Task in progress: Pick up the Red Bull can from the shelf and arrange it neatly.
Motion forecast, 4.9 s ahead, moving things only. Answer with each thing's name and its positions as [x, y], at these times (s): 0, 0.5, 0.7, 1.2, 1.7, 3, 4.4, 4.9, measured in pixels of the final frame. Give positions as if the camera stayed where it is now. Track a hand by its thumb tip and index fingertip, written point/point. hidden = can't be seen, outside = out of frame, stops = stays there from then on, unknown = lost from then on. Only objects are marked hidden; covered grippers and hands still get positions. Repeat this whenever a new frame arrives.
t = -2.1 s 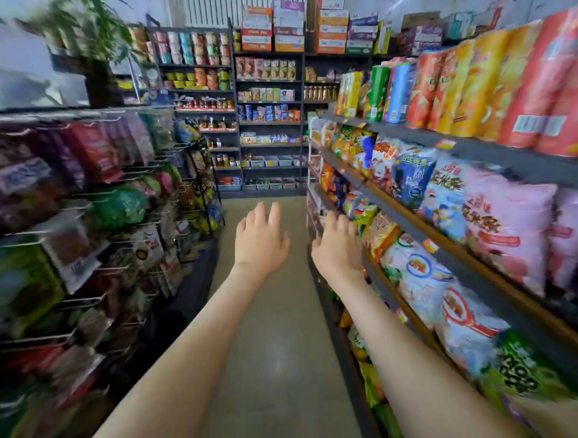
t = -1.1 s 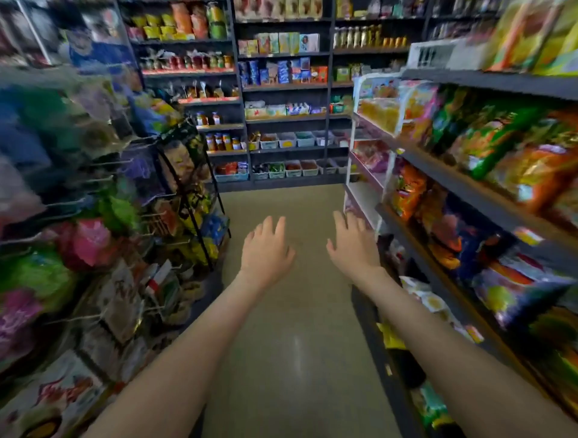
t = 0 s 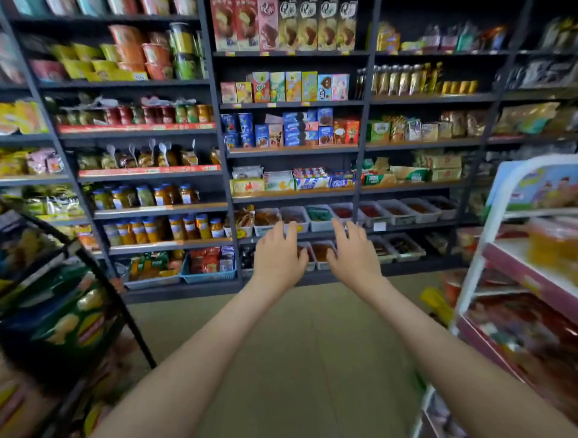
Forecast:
gold Red Bull can: [473, 88] [473, 88] [473, 88] [473, 88] [473, 88] [472, 89] [472, 134] [471, 133]
left hand: [305, 248]/[292, 221] [320, 162]/[314, 150] [337, 138]/[333, 127] [397, 113]/[394, 103] [443, 100]/[439, 91] [469, 89]/[465, 85] [473, 138]/[468, 128] [478, 135]/[470, 130]
right hand: [330, 248]/[337, 217] [333, 164]/[338, 148] [347, 141]/[353, 126] [409, 116]/[414, 102] [451, 106]/[456, 92] [470, 90]/[471, 80] [473, 138]/[473, 126] [483, 128]/[468, 134]

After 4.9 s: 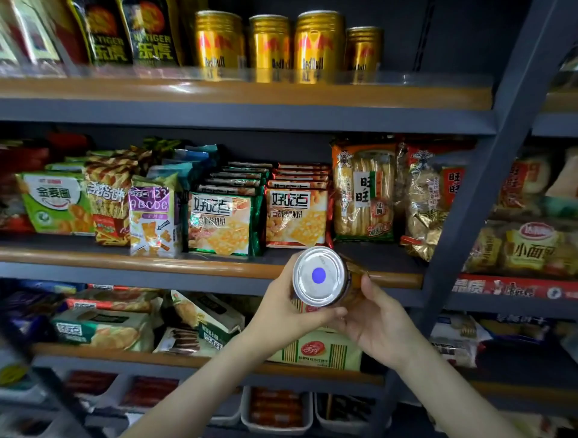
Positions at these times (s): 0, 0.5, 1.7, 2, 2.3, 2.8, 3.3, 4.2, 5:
gold Red Bull can: [327, 278] [344, 277] [455, 22] outside outside outside [406, 26] [398, 58] [399, 54]
left hand: [344, 310]/[325, 257] [346, 267]/[346, 274] [429, 116]/[407, 58] [422, 50]/[382, 7] [425, 23]/outside outside [337, 23]/[326, 2] [326, 39]/[322, 10] [324, 62]/[322, 8]
right hand: [359, 291]/[320, 275] [329, 307]/[353, 259] [432, 58]/outside [394, 100]/outside [374, 79]/outside [401, 37]/outside [414, 81]/outside [391, 87]/[387, 24] [374, 9]/outside

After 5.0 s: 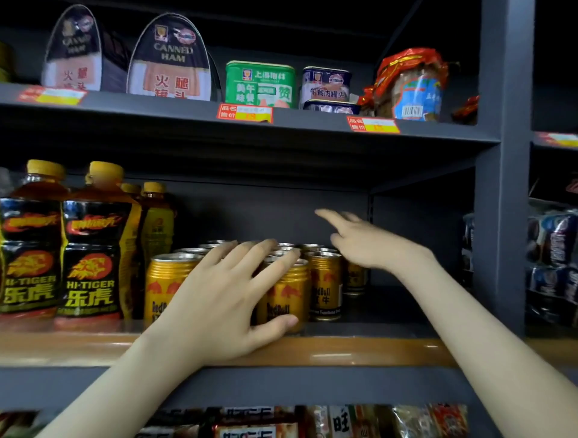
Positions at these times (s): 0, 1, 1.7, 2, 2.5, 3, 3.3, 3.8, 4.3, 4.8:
gold Red Bull can: [324, 284] [366, 396] outside outside outside outside outside outside [365, 272] [364, 269]
left hand: [290, 308]/[285, 251] outside/[335, 339] outside outside outside outside outside outside [384, 292]/[339, 229] [316, 296]/[298, 258]
right hand: [330, 238]/[311, 207] outside/[353, 355] outside outside outside outside outside outside [341, 338]/[362, 216] [361, 305]/[359, 241]

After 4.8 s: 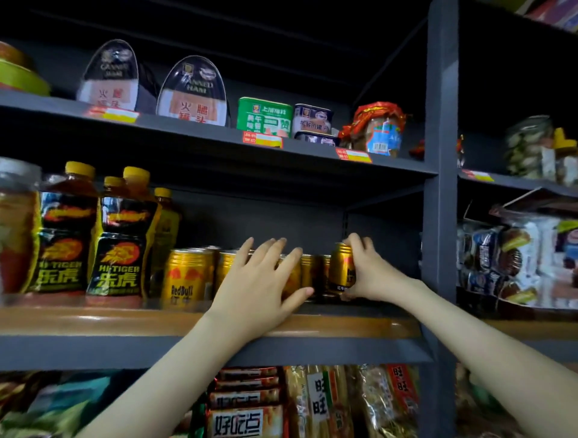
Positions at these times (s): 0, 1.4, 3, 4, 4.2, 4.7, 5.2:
gold Red Bull can: [307, 274] [306, 276] outside outside outside outside outside
left hand: [308, 283]/[291, 256] [301, 282]/[289, 257] outside outside outside outside outside
right hand: [339, 298]/[339, 245] [312, 295]/[305, 244] outside outside outside outside outside

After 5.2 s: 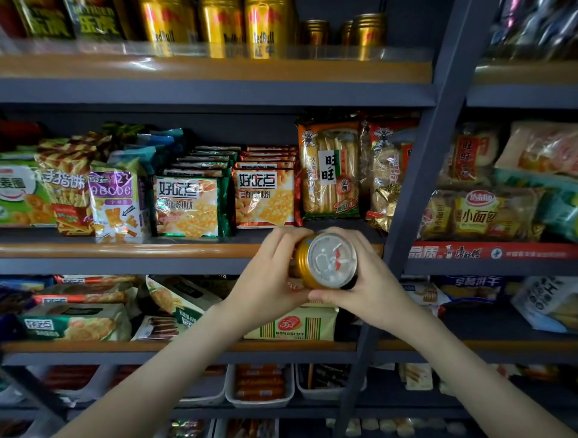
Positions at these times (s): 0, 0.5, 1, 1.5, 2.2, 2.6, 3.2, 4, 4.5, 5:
gold Red Bull can: [323, 260] [345, 192] outside [351, 1] [368, 42] [367, 33] stops
gold Red Bull can: [315, 34] [315, 34] [315, 34] [315, 34] [315, 34] [315, 34] [315, 34] [313, 41] [323, 31] [317, 19]
left hand: [326, 286]/[313, 232] [354, 229]/[317, 175] [313, 43]/outside [283, 18]/outside [279, 21]/outside [281, 21]/outside outside [266, 25]/outside [267, 26]/outside [266, 24]/outside
right hand: [302, 295]/[317, 233] [341, 228]/[373, 158] [307, 7]/outside [347, 17]/outside [362, 49]/outside [335, 49]/[342, 11] [324, 32]/outside [317, 67]/[311, 14] [328, 52]/outside [323, 45]/outside

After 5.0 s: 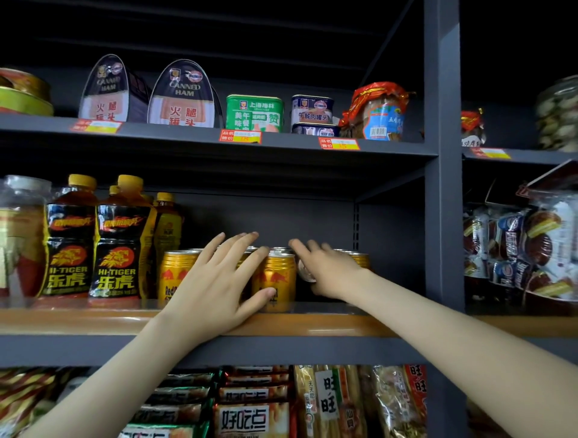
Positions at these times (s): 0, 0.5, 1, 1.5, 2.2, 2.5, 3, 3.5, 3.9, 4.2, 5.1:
gold Red Bull can: [312, 269] [343, 245] outside outside outside outside outside outside outside outside [342, 281]
left hand: [272, 283]/[258, 256] [289, 298]/[280, 271] unknown
right hand: [317, 280]/[289, 239] [341, 269]/[330, 228] unknown

